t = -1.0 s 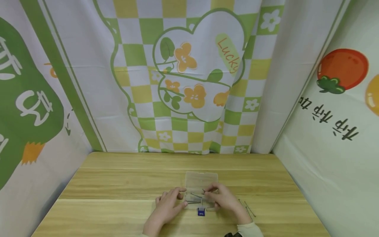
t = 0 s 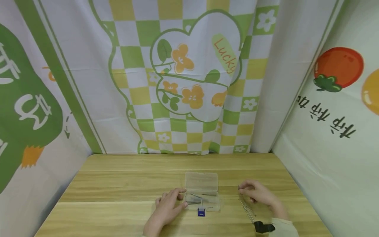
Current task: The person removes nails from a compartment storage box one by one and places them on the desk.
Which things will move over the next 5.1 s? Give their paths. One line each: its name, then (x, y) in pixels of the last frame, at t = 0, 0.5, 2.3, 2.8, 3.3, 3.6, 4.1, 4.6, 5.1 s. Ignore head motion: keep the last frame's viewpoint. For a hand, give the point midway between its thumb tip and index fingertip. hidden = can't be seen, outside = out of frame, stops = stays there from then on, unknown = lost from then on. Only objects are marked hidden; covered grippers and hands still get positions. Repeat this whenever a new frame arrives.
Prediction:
right hand: (240, 188) (252, 194) (254, 200) (249, 189) (237, 184) (224, 187) (215, 195) (211, 195) (209, 195)

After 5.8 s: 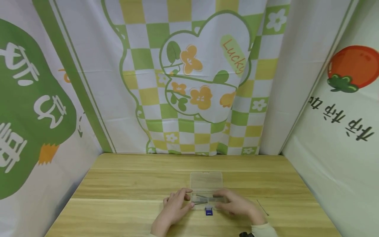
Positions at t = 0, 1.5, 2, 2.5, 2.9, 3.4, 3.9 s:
thin metal nail: (213, 197) (214, 199) (213, 198) (213, 199) (214, 199) (218, 196) (224, 190)
right hand: (216, 199) (218, 200) (217, 199) (217, 198) (218, 198) (220, 195) (226, 188)

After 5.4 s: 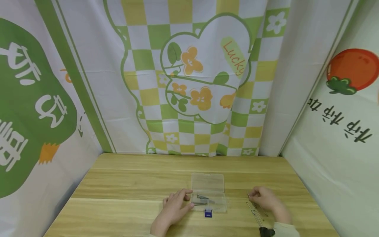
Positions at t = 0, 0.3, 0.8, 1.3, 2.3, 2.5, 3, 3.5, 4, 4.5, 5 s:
right hand: (251, 196) (251, 196) (251, 196) (249, 191) (218, 188) (215, 190) (212, 197) (210, 200) stops

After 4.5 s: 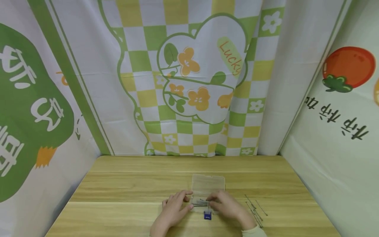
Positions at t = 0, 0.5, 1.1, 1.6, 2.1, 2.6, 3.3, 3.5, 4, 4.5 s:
thin metal nail: (204, 201) (206, 198) (207, 197) (218, 192) (232, 187) (243, 187) (244, 192) stops
right hand: (210, 202) (210, 201) (212, 197) (221, 192) (235, 185) (243, 185) (247, 191) stops

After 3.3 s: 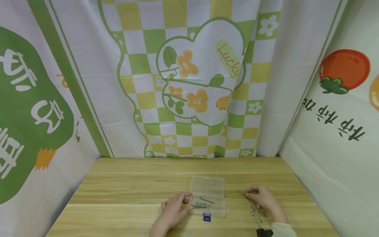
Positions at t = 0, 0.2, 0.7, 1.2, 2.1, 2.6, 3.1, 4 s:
right hand: (246, 193) (247, 194) (247, 196) (246, 194) (246, 193) (245, 187) (221, 188) (210, 200)

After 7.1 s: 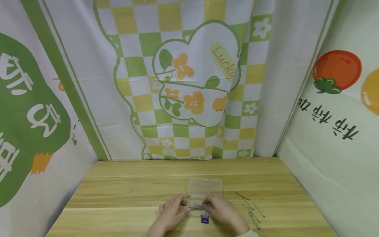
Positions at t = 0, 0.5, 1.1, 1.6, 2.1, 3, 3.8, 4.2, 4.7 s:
thin metal nail: (201, 205) (200, 202) (202, 205) (201, 204) (204, 204) (208, 197) (222, 200) (227, 199) (243, 199)
right hand: (207, 205) (207, 205) (206, 206) (207, 206) (207, 204) (209, 197) (224, 199) (229, 198) (244, 200)

